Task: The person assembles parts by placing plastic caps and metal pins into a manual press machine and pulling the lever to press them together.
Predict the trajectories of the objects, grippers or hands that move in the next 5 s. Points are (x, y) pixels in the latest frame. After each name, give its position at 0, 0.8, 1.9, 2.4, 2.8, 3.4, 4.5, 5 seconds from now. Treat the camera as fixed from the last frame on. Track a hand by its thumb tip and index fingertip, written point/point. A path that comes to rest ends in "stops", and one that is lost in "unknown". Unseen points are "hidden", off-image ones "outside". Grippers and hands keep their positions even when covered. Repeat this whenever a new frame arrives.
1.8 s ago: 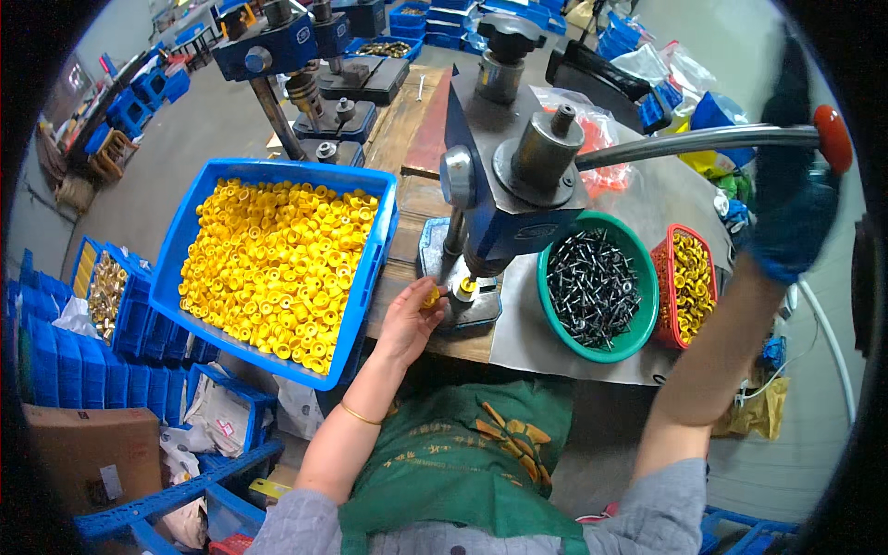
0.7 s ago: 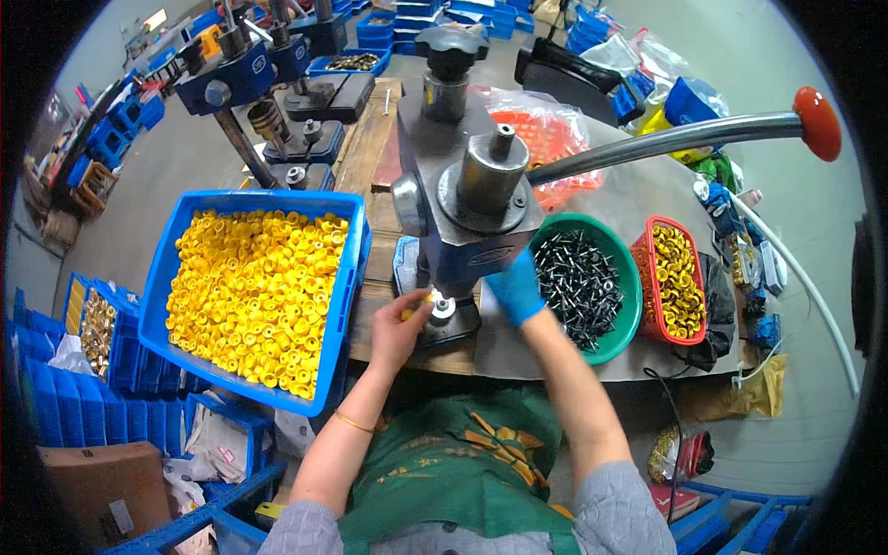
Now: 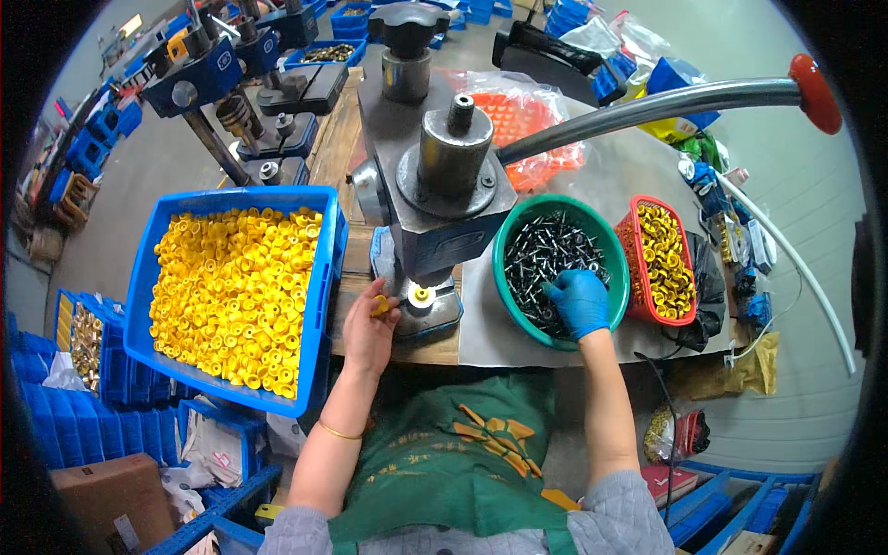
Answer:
steel press lever with red knob: (673, 104) (673, 104) (556, 300) (670, 103) stops
yellow plastic cap: (420, 294) (420, 294) hidden hidden (448, 287) (428, 288) (419, 292) hidden
yellow plastic cap: (380, 305) (384, 315) (395, 310) (397, 297) (422, 293) hidden hidden hidden
yellow plastic cap: hidden hidden hidden (377, 311) (406, 306) hidden (384, 315) (414, 294)
left hand: (372, 292)/(381, 280) (377, 308)/(383, 295) (391, 297)/(395, 289) (399, 304)/(397, 289) (421, 305)/(417, 288) (394, 305)/(393, 287) (380, 295)/(388, 289) (423, 300)/(416, 287)
right hand: (546, 288)/(558, 292) (434, 286)/(445, 289) (575, 381)/(586, 286) (436, 294)/(440, 289) (442, 297)/(453, 269) (429, 303)/(428, 285) (507, 275)/(496, 249) (515, 158)/(520, 144)

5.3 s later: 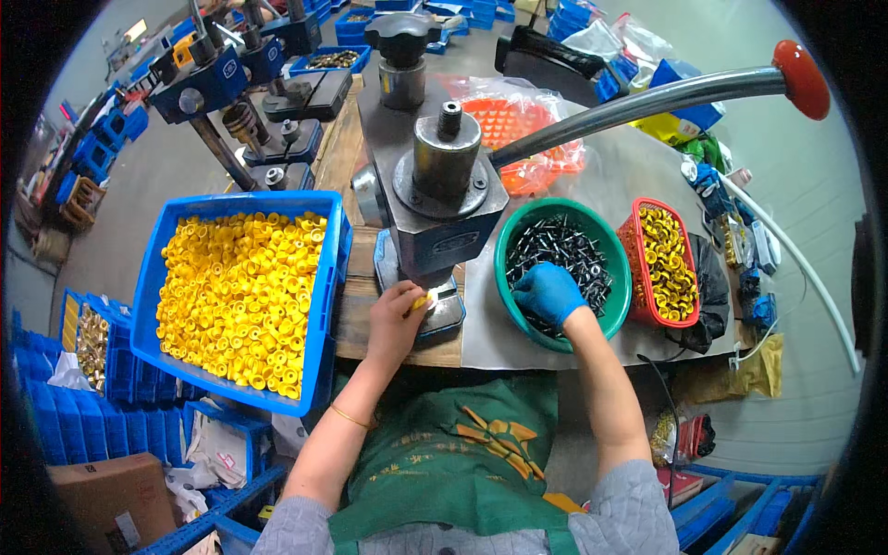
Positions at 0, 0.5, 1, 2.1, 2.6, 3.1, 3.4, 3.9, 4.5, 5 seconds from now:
steel press lever with red knob: (666, 99) (666, 99) (666, 99) (616, 271) (670, 121) (674, 113) (674, 113) (674, 113) (661, 215) (665, 195)
yellow plastic cap: (420, 301) (426, 296) (426, 296) hidden hidden (435, 286) (458, 286) (424, 293) stops
yellow plastic cap: hidden (384, 307) (391, 312) hidden hidden (419, 288) (436, 297) hidden hidden hidden
dark metal pin: hidden hidden (442, 287) (433, 294) (433, 294) (432, 287) (449, 288) (423, 297) stops
left hand: (427, 306)/(421, 295) (381, 299)/(390, 291) (382, 304)/(393, 298) (404, 304)/(412, 297) (405, 297)/(412, 289) (414, 293)/(413, 282) (431, 303)/(429, 289) (381, 310)/(389, 293) (385, 301)/(399, 296) (395, 300)/(400, 289)
right hand: (517, 292)/(526, 291) (523, 302)/(524, 295) (450, 286)/(451, 281) (665, 398)/(679, 290) (648, 194)/(621, 168) (437, 301)/(442, 292) (449, 292)/(464, 277) (426, 302)/(426, 283) (838, 259)/(809, 164) (611, 260)/(617, 212)

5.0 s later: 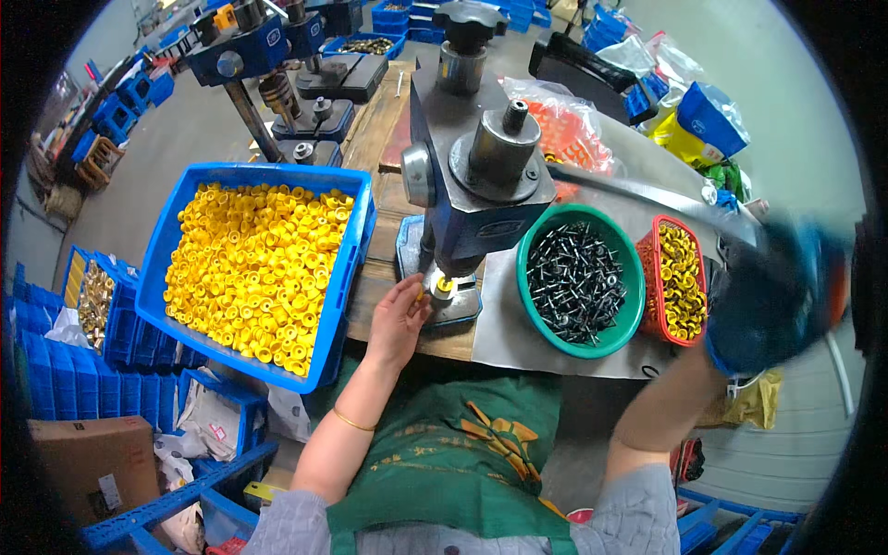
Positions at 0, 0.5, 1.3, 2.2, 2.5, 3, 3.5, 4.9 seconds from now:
steel press lever with red knob: (690, 212) (698, 128) (698, 128) (695, 118) (601, 305) (701, 128) (701, 128) (580, 305)
yellow plastic cap: (419, 296) (424, 285) (444, 288) hidden hidden hidden (475, 280) (442, 287)
yellow plastic cap: hidden hidden (425, 286) (415, 294) (417, 290) (419, 287) (448, 289) hidden
dark metal pin: hidden hidden (470, 281) (440, 287) (440, 287) (440, 287) (462, 285) (440, 293)
left hand: (414, 287)/(420, 277) (426, 293)/(418, 277) (431, 298)/(422, 279) (425, 302)/(417, 286) (427, 298)/(422, 285) (421, 293)/(417, 281) (446, 297)/(444, 283) (323, 293)/(329, 282)
right hand: (635, 268)/(645, 222) (480, 233)/(485, 213) (487, 276)/(485, 269) (693, 171)/(689, 134) (628, 392)/(637, 308) (545, 241)/(544, 237) (466, 284)/(478, 265) (581, 385)/(595, 306)

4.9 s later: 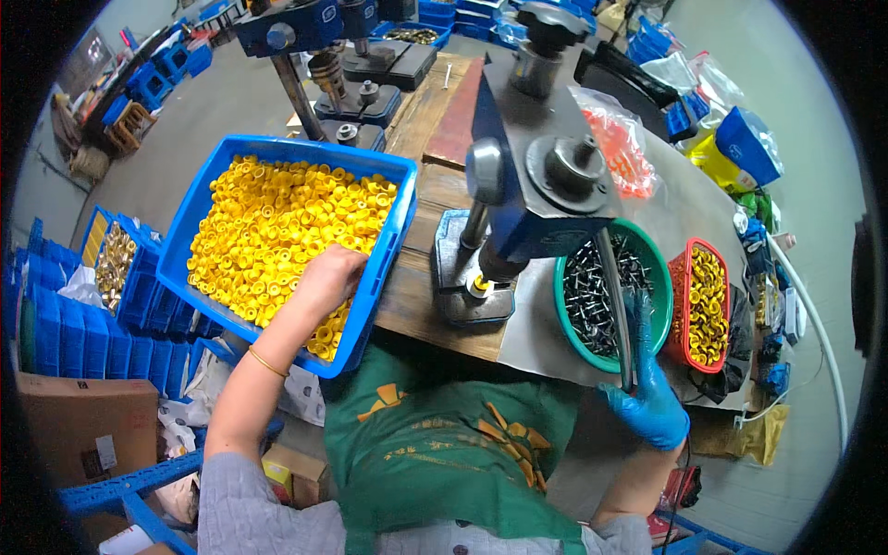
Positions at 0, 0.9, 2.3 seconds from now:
steel press lever with red knob: (620, 319) (751, 153) (751, 153)
left hand: (358, 275)/(365, 265) (477, 286)/(471, 271) (458, 297)/(453, 280)
right hand: (608, 398)/(632, 322) (582, 177)/(593, 159) (638, 208)/(631, 179)

